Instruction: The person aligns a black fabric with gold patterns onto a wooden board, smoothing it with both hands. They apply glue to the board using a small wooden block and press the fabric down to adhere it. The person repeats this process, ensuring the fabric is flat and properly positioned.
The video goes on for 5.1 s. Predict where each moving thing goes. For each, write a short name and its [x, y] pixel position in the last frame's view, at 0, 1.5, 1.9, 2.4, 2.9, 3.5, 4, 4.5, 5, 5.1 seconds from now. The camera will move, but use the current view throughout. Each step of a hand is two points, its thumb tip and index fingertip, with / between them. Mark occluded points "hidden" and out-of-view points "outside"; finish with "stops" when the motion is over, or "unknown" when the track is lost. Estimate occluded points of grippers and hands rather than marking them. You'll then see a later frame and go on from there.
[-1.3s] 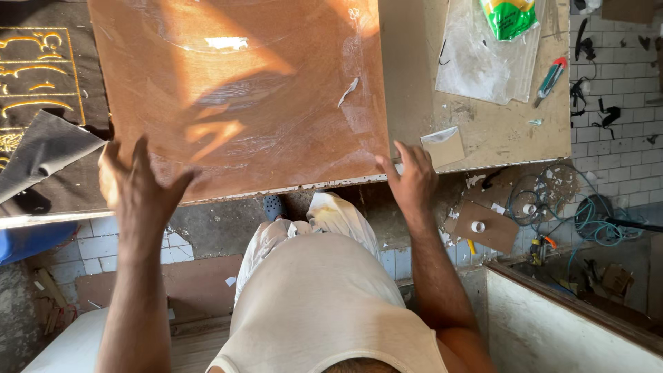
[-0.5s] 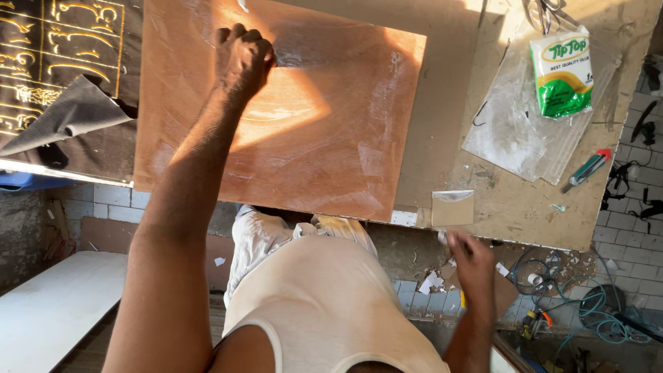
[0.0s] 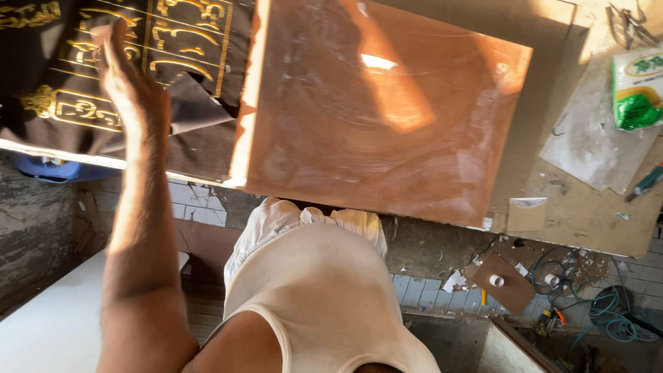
black fabric with gold calligraphy: [140, 78] [186, 146] [174, 140] [325, 251] [346, 220] [368, 137] [362, 136] [361, 134] [361, 133] [360, 128]
left hand: [142, 62]/[131, 17] [173, 276]/[173, 272] [131, 184]/[59, 128] [186, 197]/[185, 183] [200, 207]/[199, 196] outside/[250, 6] outside outside outside outside
right hand: [407, 297]/[418, 298] [246, 68]/[258, 52] [259, 215]/[251, 212] [466, 367]/[460, 340] [534, 293]/[535, 280] [585, 99]/[574, 105] [529, 60]/[532, 63] [528, 49]/[535, 49] [530, 41]/[537, 40] [540, 39]/[540, 39]

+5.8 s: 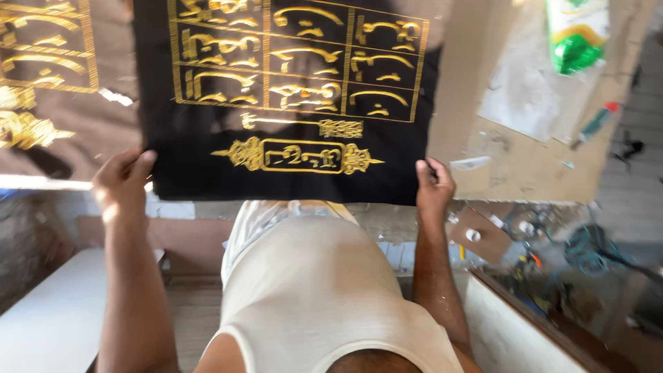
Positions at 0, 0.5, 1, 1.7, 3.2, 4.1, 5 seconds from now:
left hand: [149, 155]/[141, 152] [145, 151]/[140, 151] [141, 91]/[136, 91] [129, 35]/[137, 56] [225, 17]/outside [227, 15]/outside [159, 17]/outside
right hand: [420, 162]/[425, 158] [420, 161]/[425, 158] [444, 140]/[439, 144] [430, 113]/[435, 118] [345, 65]/[389, 31] [389, 31]/outside [400, 79]/[449, 53]

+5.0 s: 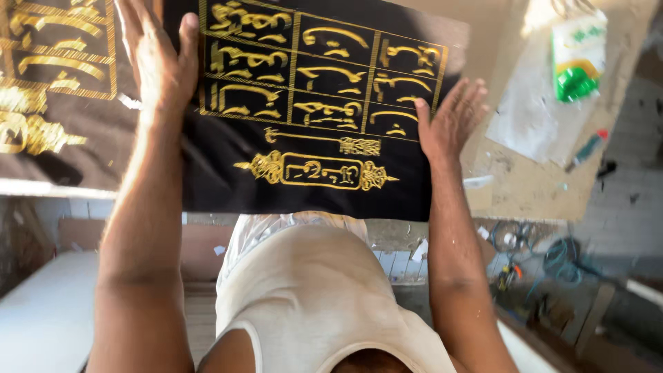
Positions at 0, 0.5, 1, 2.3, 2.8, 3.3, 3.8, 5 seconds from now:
black fabric with gold calligraphy: [311, 102] [308, 106] [301, 110] [299, 108] [300, 112] [314, 127] [314, 125] [291, 135]
left hand: [194, 30]/outside [169, 180]/[159, 197] [171, 200]/[161, 202] [163, 207]/[162, 205] [172, 213]/[180, 218] [287, 213]/[289, 219] [281, 211]/[284, 212] [159, 214]/[188, 210]
right hand: [416, 100]/[464, 80] [228, 88]/[240, 34] [220, 87]/[230, 33] [162, 192]/[141, 94] [243, 144]/[234, 75] [275, 108]/[287, 62] unknown

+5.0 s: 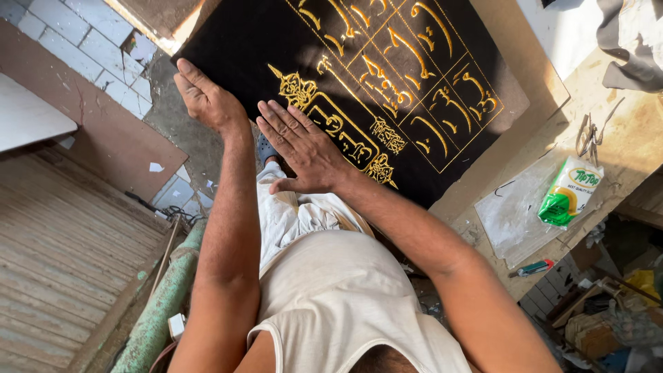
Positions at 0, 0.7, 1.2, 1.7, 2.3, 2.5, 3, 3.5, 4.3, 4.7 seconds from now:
black fabric with gold calligraphy: [357, 83] [368, 96] [394, 132] [402, 130] [395, 124] [377, 108] [361, 87] [377, 75] [393, 81] [397, 81]
left hand: [179, 61]/[206, 83] [214, 102]/[240, 113] [374, 217]/[368, 233] [369, 214]/[365, 223] [367, 218]/[355, 212] [418, 191]/[402, 149] [228, 41]/[166, 3] [320, 41]/outside [397, 112]/[391, 60] [411, 130]/[401, 74]
right hand: [274, 189]/[267, 113] [301, 153]/[298, 75] [326, 132]/[347, 109] [329, 170]/[335, 120] [378, 264]/[366, 217] [375, 253]/[365, 217] [374, 234]/[397, 185] [274, 85]/[331, 40] [388, 140]/[448, 126] [436, 144]/[485, 143]

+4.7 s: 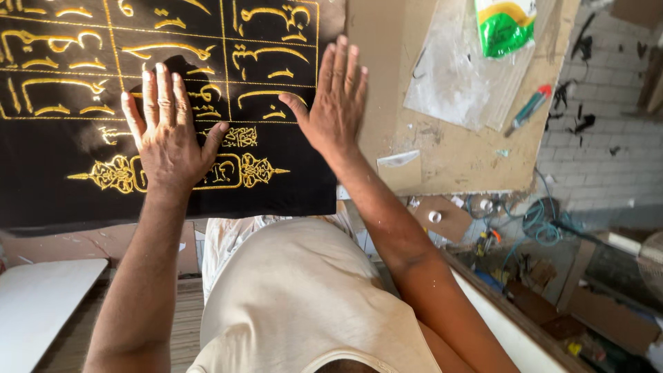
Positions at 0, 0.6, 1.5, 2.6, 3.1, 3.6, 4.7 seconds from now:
black fabric with gold calligraphy: [171, 88] [161, 100] [136, 84] [159, 79] [157, 83] [168, 94] [175, 159]
left hand: [226, 120]/[172, 75] [225, 117]/[162, 70] [13, 69]/outside [7, 0]/outside outside [25, 21]/outside [228, 239]/[189, 184]
right hand: [285, 97]/[336, 48] [281, 17]/outside [246, 24]/outside [287, 2]/outside [286, 12]/outside [296, 190]/[348, 168] [278, 236]/[301, 198]

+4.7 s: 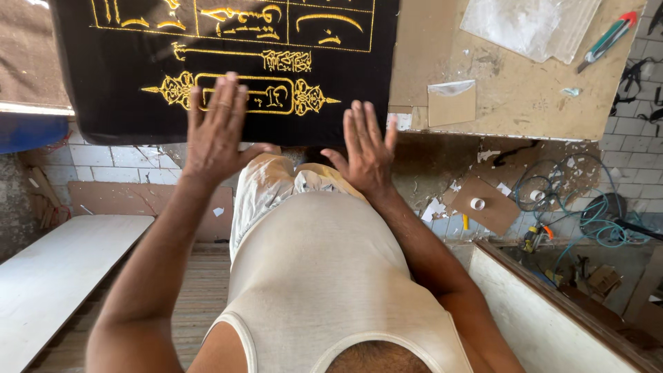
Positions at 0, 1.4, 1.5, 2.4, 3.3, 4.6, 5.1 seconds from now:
black fabric with gold calligraphy: [233, 52] [210, 3] outside outside outside outside outside
glue-coated wooden board: hidden [209, 2] outside outside hidden hidden hidden
left hand: [275, 149]/[243, 86] [38, 83]/[44, 107] outside/[11, 73] outside outside outside outside
right hand: [324, 152]/[350, 111] [370, 131]/[389, 113] [384, 120]/[398, 105] outside outside outside [289, 105]/[307, 74]

